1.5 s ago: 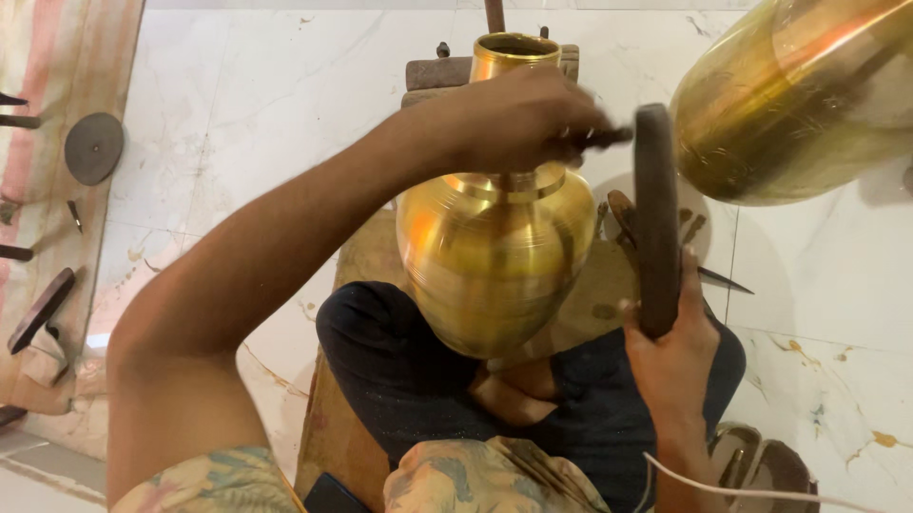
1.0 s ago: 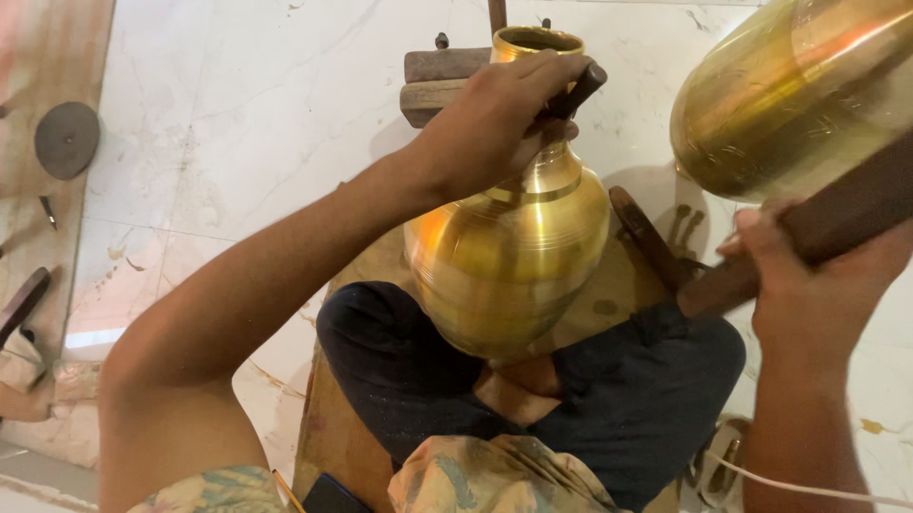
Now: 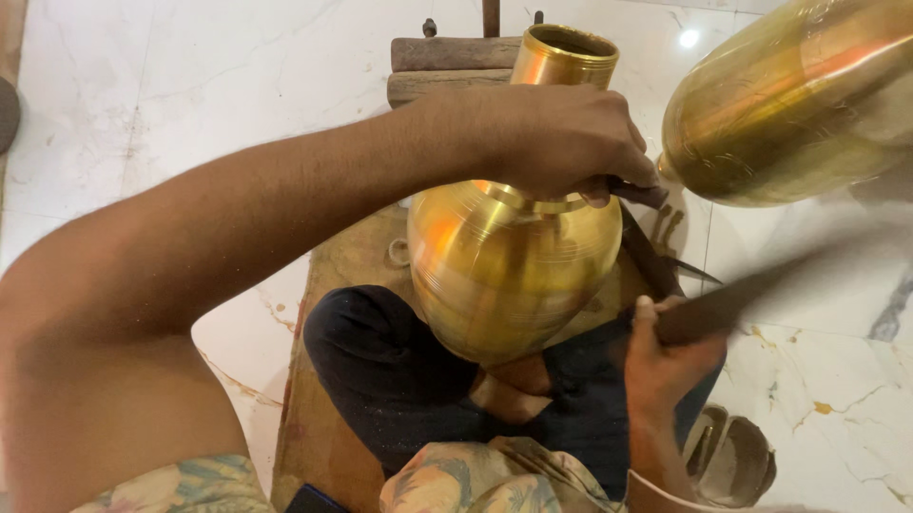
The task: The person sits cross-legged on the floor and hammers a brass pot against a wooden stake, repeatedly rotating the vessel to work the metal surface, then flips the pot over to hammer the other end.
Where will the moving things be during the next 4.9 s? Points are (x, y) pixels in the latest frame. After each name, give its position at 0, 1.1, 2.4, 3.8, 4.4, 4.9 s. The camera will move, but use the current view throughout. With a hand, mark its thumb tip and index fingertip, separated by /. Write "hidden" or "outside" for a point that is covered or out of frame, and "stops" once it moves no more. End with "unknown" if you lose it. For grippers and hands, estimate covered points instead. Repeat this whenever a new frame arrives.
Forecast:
long dark wooden mallet stick: (742, 296) (834, 79) (635, 292) (724, 208) (668, 55) (707, 72)
small dark metal chisel: (633, 191) (582, 94) (476, 76) (611, 130) (491, 98) (500, 106)
left hand: (610, 203)/(632, 191) (587, 123)/(597, 71) (508, 119)/(511, 43) (589, 151)/(635, 121) (526, 116)/(508, 106) (538, 121)/(510, 112)
right hand: (645, 298)/(745, 285) (763, 158)/(790, 105) (586, 275)/(608, 259) (652, 263)/(736, 209) (733, 156)/(716, 61) (729, 149)/(739, 41)

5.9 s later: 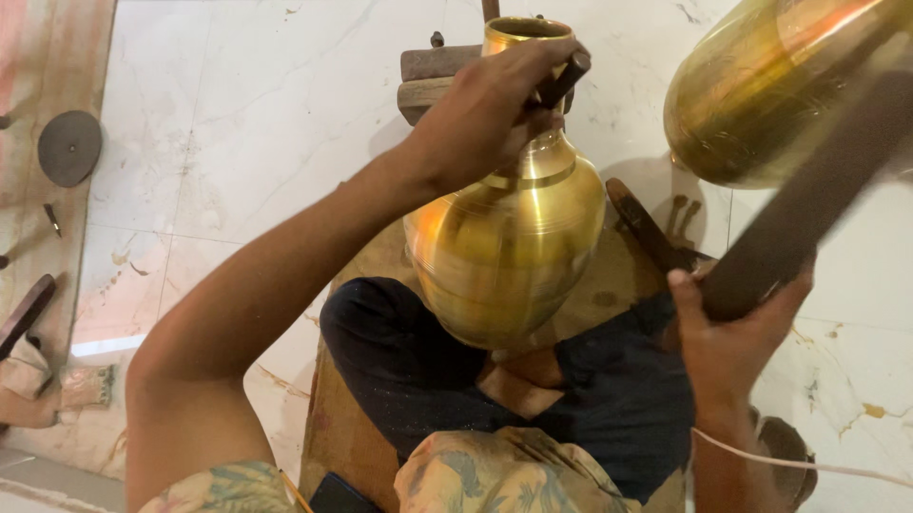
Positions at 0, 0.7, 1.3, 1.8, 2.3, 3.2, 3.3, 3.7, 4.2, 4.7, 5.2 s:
long dark wooden mallet stick: (799, 207) (765, 215) (709, 223) (790, 192) (823, 91) (673, 244) (673, 252) (692, 216) (784, 234) (765, 212) (742, 95)
small dark metal chisel: (562, 81) (611, 140) (623, 149) (616, 127) (558, 71) (364, 128) (388, 77) (608, 119) (608, 132) (608, 130) (532, 81)
left hand: (562, 120)/(578, 48) (589, 157)/(642, 131) (589, 159)/(620, 147) (590, 151)/(641, 113) (561, 104)/(568, 50) (377, 113)/(376, 100) (422, 92)/(406, 55) (580, 144)/(632, 107) (582, 152)/(633, 120) (584, 150)/(635, 116) (544, 108)/(540, 55)
right hand: (675, 272)/(766, 237) (662, 257)/(714, 236) (658, 280)/(696, 280) (693, 233)/(757, 216) (768, 136)/(795, 93) (601, 281)/(625, 262) (608, 267)/(637, 254) (627, 276)/(687, 244) (664, 269)/(752, 227) (671, 256)/(816, 211) (783, 159)/(790, 130)

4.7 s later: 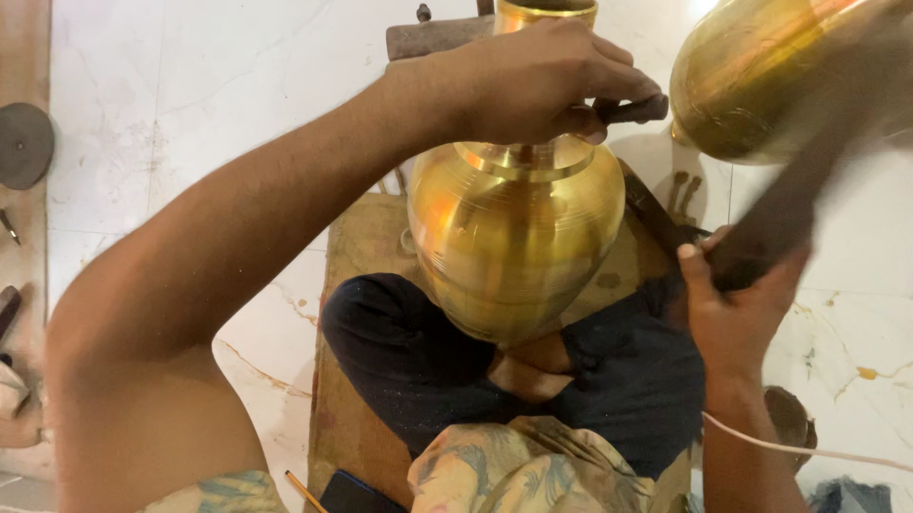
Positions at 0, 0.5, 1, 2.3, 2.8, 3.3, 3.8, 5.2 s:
long dark wooden mallet stick: (792, 192) (753, 71) hidden (795, 160) (795, 118) (707, 244) (766, 264) outside
small dark metal chisel: (628, 111) (551, 60) (499, 75) (605, 56) (607, 78) (624, 159) (613, 143) (532, 48)
left hand: (601, 133)/(657, 95) (564, 90)/(562, 31) (544, 90)/(513, 61) (592, 95)/(594, 45) (591, 110)/(624, 58) (598, 162)/(643, 155) (589, 164)/(627, 139) (556, 81)/(539, 18)
right hand: (689, 240)/(849, 191) (802, 134)/(811, 104) (760, 106)/(776, 46) (681, 263)/(798, 213) (760, 194)/(813, 155) (662, 259)/(764, 232) (682, 254)/(815, 240) (837, 44)/(830, 14)

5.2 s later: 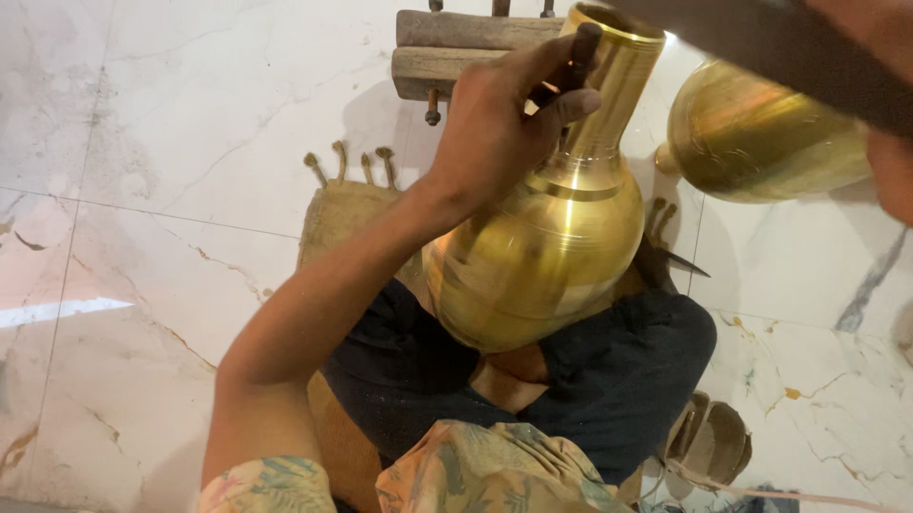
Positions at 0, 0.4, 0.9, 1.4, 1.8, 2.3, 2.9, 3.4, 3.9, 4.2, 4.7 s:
brass vase with narrow neck: (545, 225) (545, 225) (545, 225) (568, 246) (659, 340) (759, 259) (525, 196) (505, 218) (513, 270) (520, 268) (527, 304)
long dark wooden mallet stick: (785, 50) (721, 149) (622, 355) stops
small dark metal chisel: (578, 64) (318, 160) (433, 366) (478, 391) (500, 400) (455, 285) (404, 150) (402, 171) (400, 192) (398, 204) (340, 248)
left hand: (596, 101)/(590, 36) (338, 157)/(334, 137) (431, 334)/(449, 349) (467, 338)/(497, 351) (496, 344)/(522, 361) (507, 167)/(526, 181) (429, 135)/(442, 141) (402, 135)/(432, 151) (391, 201)/(406, 208) (415, 185)/(416, 201) (357, 226)/(355, 222)
right hand: (817, 105)/(813, 77) (683, 235)/(753, 160) (706, 91)/(762, 44) (668, 62)/(705, 6) (855, 348)/outside outside (499, 385)/(555, 403) (501, 379)/(485, 433) (541, 482)/(530, 464) (538, 460)/(556, 481) (521, 466)/(587, 496)

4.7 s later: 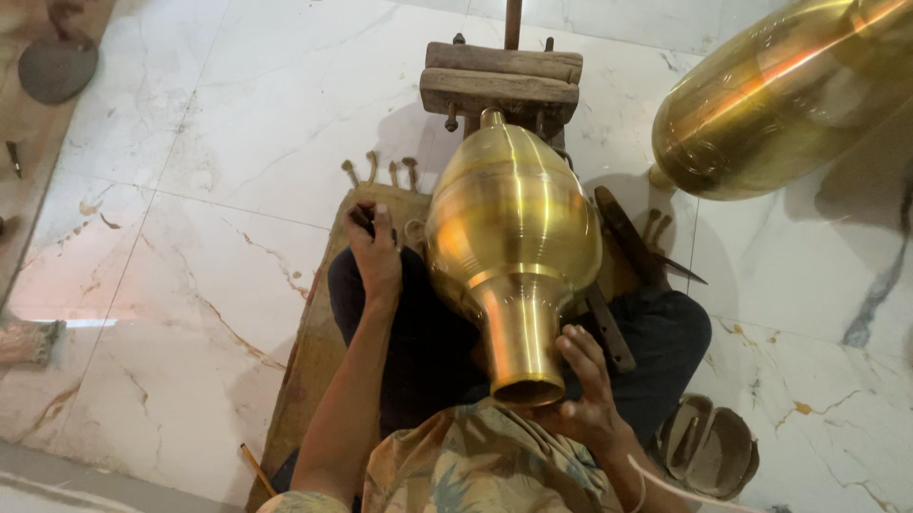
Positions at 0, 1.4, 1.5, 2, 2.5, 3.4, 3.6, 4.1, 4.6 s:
long dark wooden mallet stick: (605, 321) (662, 328) (652, 330) (725, 345) (661, 303) (638, 210) (615, 197) (622, 170) (663, 272)
small dark metal chisel: (365, 221) (612, 225) (612, 234) (612, 249) (609, 242) (544, 208) (515, 216) (520, 208) (595, 235)
left hand: (381, 203)/(380, 201) (586, 244)/(643, 209) (583, 248)/(643, 226) (583, 267)/(635, 253) (584, 261)/(617, 243) (554, 230)/(557, 200) (542, 225)/(526, 205) (545, 223)/(528, 203) (576, 254)/(608, 229)
right hand: (509, 413)/(560, 403) (604, 364)/(677, 331) (605, 361)/(680, 327) (642, 352)/(714, 336) (627, 359)/(685, 312) (711, 254)/(709, 160) (737, 240)/(679, 162) (736, 240)/(686, 160) (686, 335)/(709, 287)

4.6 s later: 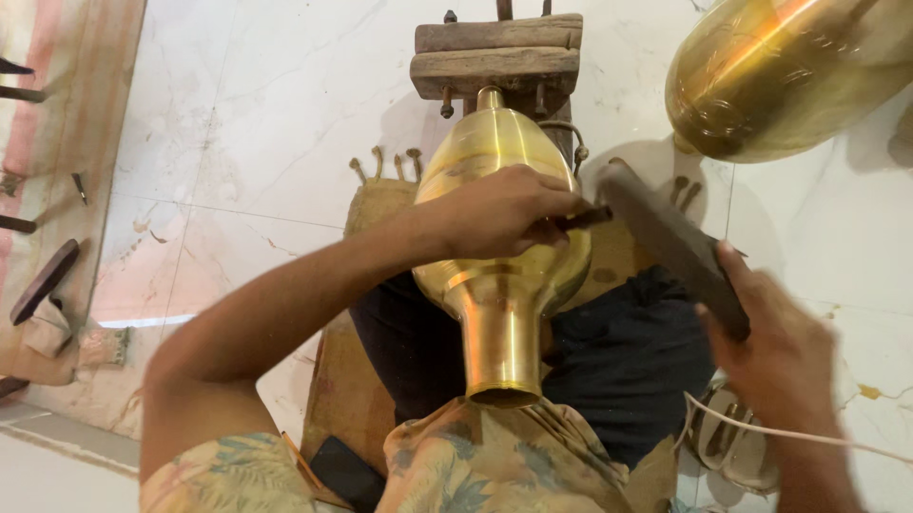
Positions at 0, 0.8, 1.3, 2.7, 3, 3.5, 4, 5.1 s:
long dark wooden mallet stick: (676, 249) (688, 243) (785, 313) (770, 241) (690, 154) (694, 223) (792, 314) (676, 164)
small dark metal chisel: (582, 219) (567, 201) (595, 256) (580, 219) (531, 198) (549, 203) (577, 233) (521, 201)
left hand: (562, 242)/(596, 212) (555, 230)/(587, 177) (566, 269)/(619, 254) (560, 246)/(604, 210) (532, 229)/(547, 185) (545, 234)/(573, 190) (555, 256)/(602, 233) (523, 229)/(531, 190)
right hand: (704, 318)/(726, 265) (671, 301)/(721, 240) (656, 323)/(694, 312) (675, 299)/(722, 248) (695, 235)/(732, 151) (694, 297)/(735, 210) (683, 312)/(743, 288) (729, 247)/(719, 154)

